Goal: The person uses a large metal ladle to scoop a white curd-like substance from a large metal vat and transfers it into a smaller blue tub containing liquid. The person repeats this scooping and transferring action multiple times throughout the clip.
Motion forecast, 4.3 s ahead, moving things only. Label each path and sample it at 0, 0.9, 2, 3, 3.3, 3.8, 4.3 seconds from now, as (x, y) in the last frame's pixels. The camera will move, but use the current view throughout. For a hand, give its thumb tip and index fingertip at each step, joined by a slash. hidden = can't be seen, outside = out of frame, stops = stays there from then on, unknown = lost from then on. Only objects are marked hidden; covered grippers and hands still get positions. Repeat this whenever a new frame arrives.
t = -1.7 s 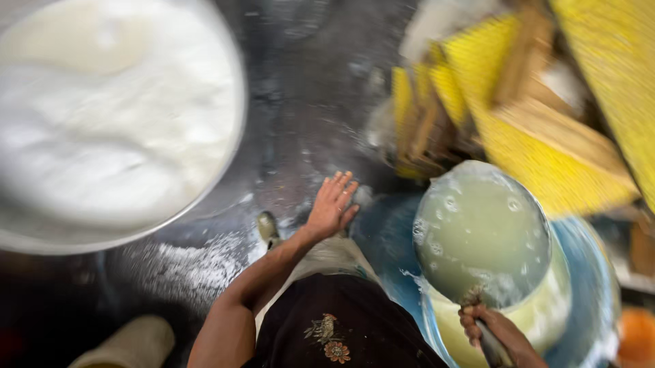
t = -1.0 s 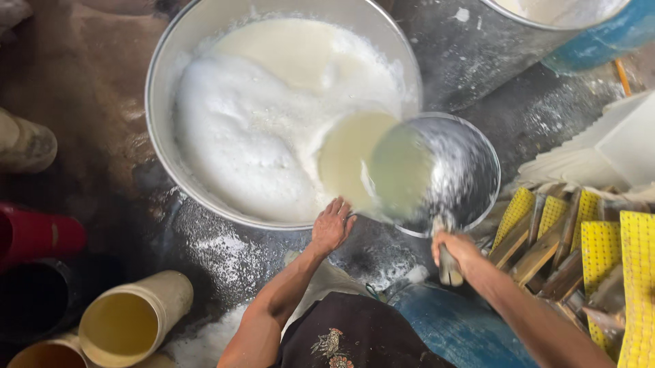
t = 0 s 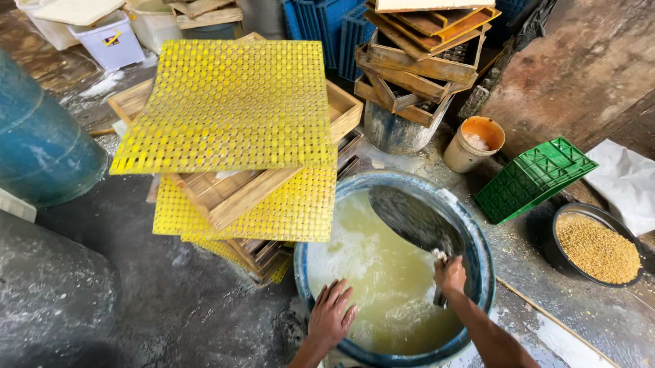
large metal ladle: (420, 227) (374, 287) outside (425, 243) (401, 260) (380, 292) outside
left hand: (354, 307)/(350, 288) outside/(274, 363) outside (344, 326)/(341, 311) (345, 318)/(340, 303) (299, 352)/(287, 333) outside
right hand: (440, 259)/(442, 267) (412, 334)/(416, 345) outside (441, 278)/(458, 281) (403, 304)/(398, 305) (404, 336)/(406, 351) outside

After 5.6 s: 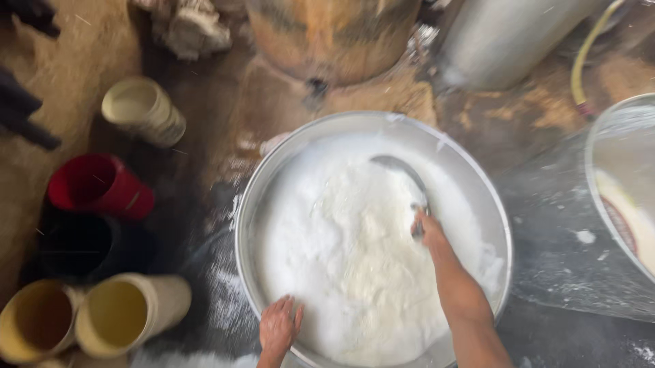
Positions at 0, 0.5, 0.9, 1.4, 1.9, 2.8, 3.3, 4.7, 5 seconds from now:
large metal ladle: (405, 180) (330, 175) (335, 203) (424, 226) (411, 225) (323, 200) (397, 226) (320, 182) (343, 202)
left hand: (300, 307)/(292, 297) (296, 320)/(288, 311) (293, 315)/(285, 310) (296, 311)/(289, 305) (294, 311)/(287, 304) (294, 311)/(286, 305) (297, 310)/(291, 309) (295, 310)/(287, 304) (295, 310)/(287, 304)
right hand: (414, 208)/(416, 209) (342, 194)/(352, 176) (351, 228)/(357, 199) (444, 262)/(452, 241) (417, 266)/(419, 265) (341, 221)/(348, 196) (419, 255)/(434, 227) (342, 206)/(350, 185) (364, 224)/(372, 197)

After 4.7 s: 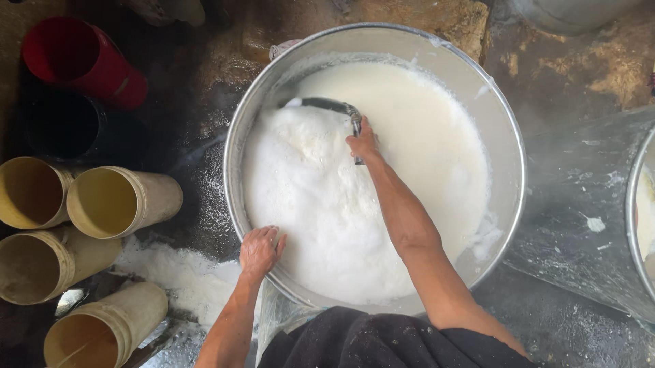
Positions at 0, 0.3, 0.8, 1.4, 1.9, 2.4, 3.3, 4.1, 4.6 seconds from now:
large metal ladle: (333, 109) (354, 138) (429, 192) (412, 180) (346, 112) (351, 143) (429, 212) (329, 111) (357, 156)
right hand: (351, 142)/(365, 120) (370, 166)/(386, 138) (442, 231)/(462, 208) (408, 221)/(412, 219) (359, 143)/(366, 137) (364, 171)/(377, 143) (425, 255)/(436, 248) (340, 142)/(353, 126) (371, 186)/(383, 156)

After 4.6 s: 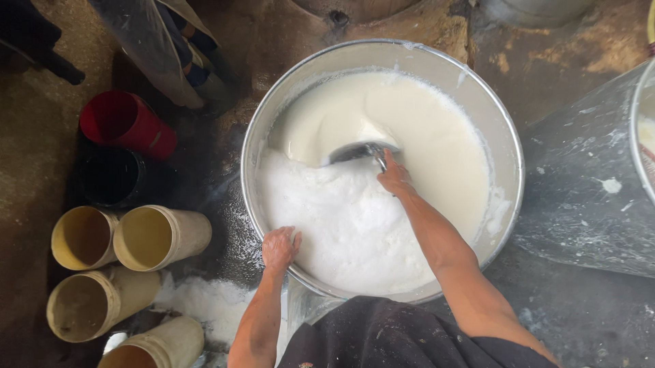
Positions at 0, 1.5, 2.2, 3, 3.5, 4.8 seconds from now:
large metal ladle: (363, 151) (331, 112) (388, 170) (412, 172) (340, 115) (432, 221)
left hand: (299, 233)/(292, 229) (297, 232)/(292, 226) (300, 236)/(294, 231) (302, 233)/(297, 227) (302, 234)/(297, 229) (325, 230)/(321, 222)
right hand: (381, 176)/(388, 148) (347, 139)/(351, 129) (410, 196)/(419, 168) (417, 214)/(418, 216) (359, 147)/(365, 140) (439, 252)/(458, 230)

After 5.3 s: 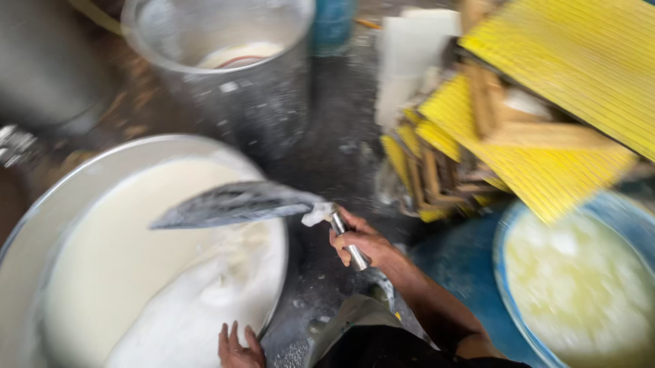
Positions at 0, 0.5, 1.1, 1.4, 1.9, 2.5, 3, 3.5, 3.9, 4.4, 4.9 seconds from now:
large metal ladle: (251, 206) (552, 154) (589, 212) (575, 205) (541, 252) (405, 238) (299, 201) (493, 179) (624, 220) (574, 235) (538, 241)
left hand: (246, 324)/(233, 321) (471, 196)/(472, 183) (530, 213)/(530, 200) (526, 215)/(529, 205) (427, 241)/(425, 222) (278, 296)/(264, 286) (272, 298)/(260, 290) (388, 233)/(384, 216) (499, 235)/(502, 220) (498, 237)/(503, 227) (457, 240)/(458, 219)
right hand: (336, 242)/(327, 208) (540, 195)/(537, 198) (556, 243)/(548, 242) (554, 242)/(550, 244) (526, 291)/(525, 299) (417, 283)/(420, 292) (334, 235)/(338, 240) (471, 207)/(471, 208) (618, 261)/(618, 266) (541, 265)/(536, 266) (534, 291)/(538, 302)

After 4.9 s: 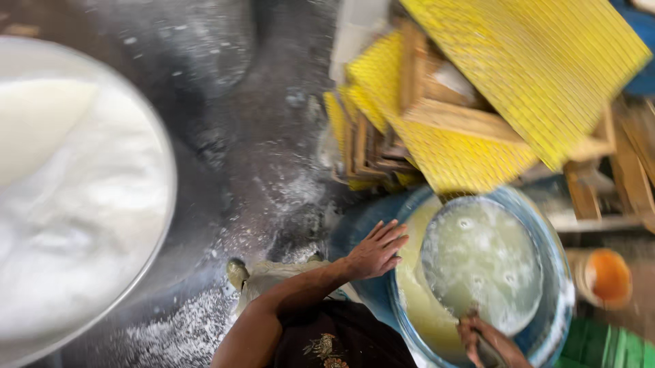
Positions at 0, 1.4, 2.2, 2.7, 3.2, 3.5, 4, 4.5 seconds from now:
large metal ladle: (480, 270) (352, 148) (516, 251) (494, 228) (403, 238) (313, 229) (185, 176) (455, 160)
left hand: (398, 261)/(404, 238) (262, 218)/(250, 199) (433, 226)/(439, 212) (433, 231)/(443, 207) (284, 245)/(264, 218) (175, 293)/(147, 281) (174, 292)/(151, 281) (361, 213)/(364, 190)
right hand: (463, 318)/(464, 330) (338, 178)/(338, 179) (478, 258)/(472, 262) (473, 273)/(475, 284) (407, 294)/(411, 301) (344, 280)/(347, 288) (237, 205)/(242, 210) (421, 200)/(417, 201)

